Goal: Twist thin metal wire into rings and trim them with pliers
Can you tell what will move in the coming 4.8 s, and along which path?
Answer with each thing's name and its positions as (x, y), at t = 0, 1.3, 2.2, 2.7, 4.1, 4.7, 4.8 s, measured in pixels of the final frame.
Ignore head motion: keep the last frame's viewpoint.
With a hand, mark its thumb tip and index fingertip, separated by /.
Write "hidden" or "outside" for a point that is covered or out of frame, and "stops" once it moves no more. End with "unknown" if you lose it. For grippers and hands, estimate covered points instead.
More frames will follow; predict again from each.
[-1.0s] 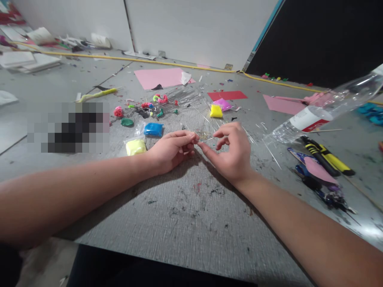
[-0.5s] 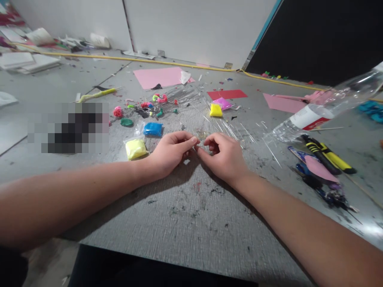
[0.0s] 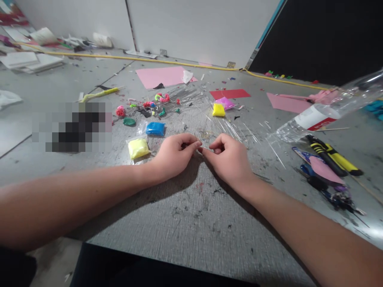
thin silver metal wire: (205, 147) (202, 145) (198, 140) (198, 145) (200, 146) (204, 147) (204, 147)
left hand: (199, 144)/(199, 153) (199, 137)/(199, 144) (195, 134)/(197, 142) (195, 136)/(197, 141) (199, 138)/(201, 140) (198, 140)/(200, 138) (198, 142)/(200, 141)
right hand: (202, 150)/(212, 151) (201, 148)/(203, 148) (201, 139)/(203, 144) (197, 147)/(201, 149) (189, 161)/(201, 158) (193, 164)/(206, 158) (193, 165)/(206, 158)

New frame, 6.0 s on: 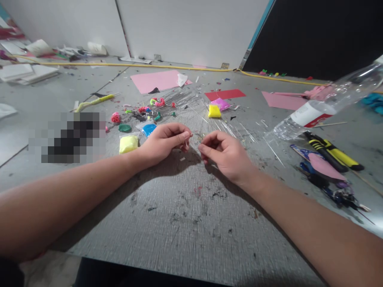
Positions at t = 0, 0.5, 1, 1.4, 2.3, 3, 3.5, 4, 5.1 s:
thin silver metal wire: (195, 141) (201, 157) (196, 149) (199, 144) (202, 151) (198, 148) (198, 147) (199, 152) (201, 146)
left hand: (191, 136)/(190, 140) (201, 148)/(195, 153) (196, 141)/(192, 146) (196, 141)/(190, 141) (202, 146)/(203, 145) (200, 145)/(197, 145) (198, 146)/(196, 145) (198, 150)/(195, 155) (199, 147)/(196, 152)
right hand: (193, 147)/(204, 148) (207, 170)/(205, 175) (194, 166)/(197, 161) (203, 148)/(203, 144) (208, 157)/(209, 164) (197, 147)/(198, 152) (196, 144)/(198, 152) (197, 150)/(204, 156) (204, 148)/(206, 152)

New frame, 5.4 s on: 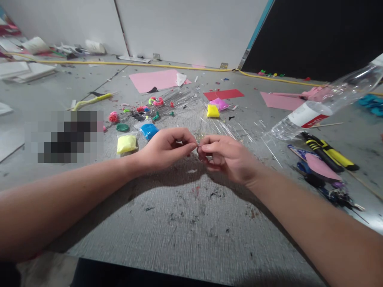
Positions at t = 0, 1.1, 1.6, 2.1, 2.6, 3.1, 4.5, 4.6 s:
thin silver metal wire: (197, 147) (199, 150) (198, 150) (197, 153) (198, 148) (198, 154) (205, 157) (205, 157)
left hand: (195, 146)/(193, 151) (195, 151)/(194, 155) (196, 151)/(192, 155) (196, 153)/(189, 159) (199, 151)/(195, 154) (199, 152)/(196, 158) (200, 154)/(193, 159) (200, 155)/(192, 159)
right hand: (201, 147)/(202, 151) (200, 151)/(200, 152) (202, 148)/(201, 150) (203, 149)/(200, 153) (205, 145)/(202, 148) (203, 150)/(202, 158) (202, 151)/(199, 156) (202, 151)/(199, 156)

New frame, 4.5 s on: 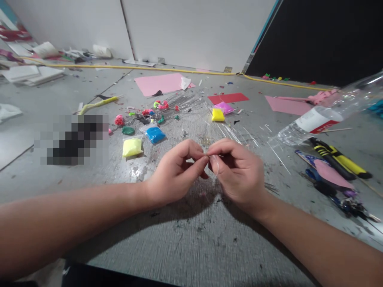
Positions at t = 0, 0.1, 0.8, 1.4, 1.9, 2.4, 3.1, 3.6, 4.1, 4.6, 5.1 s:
thin silver metal wire: (214, 163) (214, 163) (206, 160) (207, 157) (208, 163) (208, 154) (206, 141) (205, 146) (203, 150) (205, 147) (209, 175)
left hand: (209, 160)/(202, 164) (209, 160)/(201, 164) (212, 152)/(201, 155) (209, 158)/(203, 161) (209, 156)/(204, 162) (208, 153)/(204, 155) (198, 140)/(194, 144) (195, 137)/(192, 142) (198, 140)/(195, 136) (203, 146)/(203, 145) (206, 162)/(209, 169)
right hand: (211, 156)/(209, 161) (211, 156)/(209, 162) (207, 153)/(208, 152) (210, 157)/(208, 159) (212, 155)/(212, 160) (210, 151)/(210, 152) (204, 160)/(203, 150) (207, 153)/(207, 145) (206, 146)/(207, 155) (213, 143)/(209, 150) (216, 157)/(214, 170)

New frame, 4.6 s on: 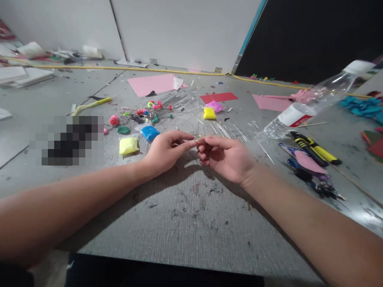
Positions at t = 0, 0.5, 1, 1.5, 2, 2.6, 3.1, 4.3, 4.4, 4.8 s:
thin silver metal wire: (197, 143) (201, 167) (205, 170) (208, 166) (201, 160) (205, 155) (205, 159) (205, 163) (204, 161) (207, 158)
left hand: (195, 142)/(195, 141) (198, 156)/(202, 163) (199, 156)/(203, 160) (200, 155)/(199, 159) (198, 151)/(195, 157) (203, 159)/(201, 161) (204, 158)/(200, 163) (202, 164)/(199, 170) (201, 163)/(198, 170) (203, 157)/(201, 165)
right hand: (203, 138)/(200, 144) (206, 149)/(205, 162) (204, 169)/(204, 171) (208, 172)/(200, 170) (205, 160)/(206, 161) (207, 160)/(205, 163) (206, 164)/(205, 169) (206, 163)/(206, 168) (206, 163)/(204, 163) (212, 160)/(211, 164)

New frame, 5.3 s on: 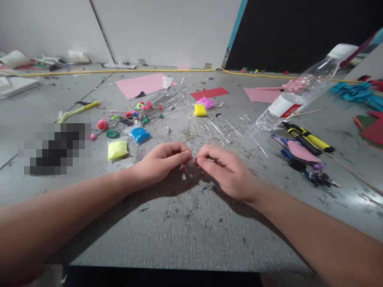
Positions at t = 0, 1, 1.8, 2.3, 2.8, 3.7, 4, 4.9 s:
thin silver metal wire: (194, 159) (195, 164) (194, 172) (194, 164) (198, 160) (196, 165) (196, 161) (199, 161)
left hand: (191, 154)/(188, 166) (192, 158)/(190, 165) (197, 166)/(192, 174) (194, 162)/(190, 167) (199, 162)/(198, 171) (197, 162)/(194, 173) (193, 161)/(194, 165) (197, 160)/(194, 168)
right hand: (197, 159)/(198, 169) (194, 170)/(201, 176) (195, 175)/(201, 185) (189, 169)/(200, 173) (202, 157)/(203, 166) (200, 164)/(202, 174) (197, 162)/(199, 169) (205, 161)/(206, 169)

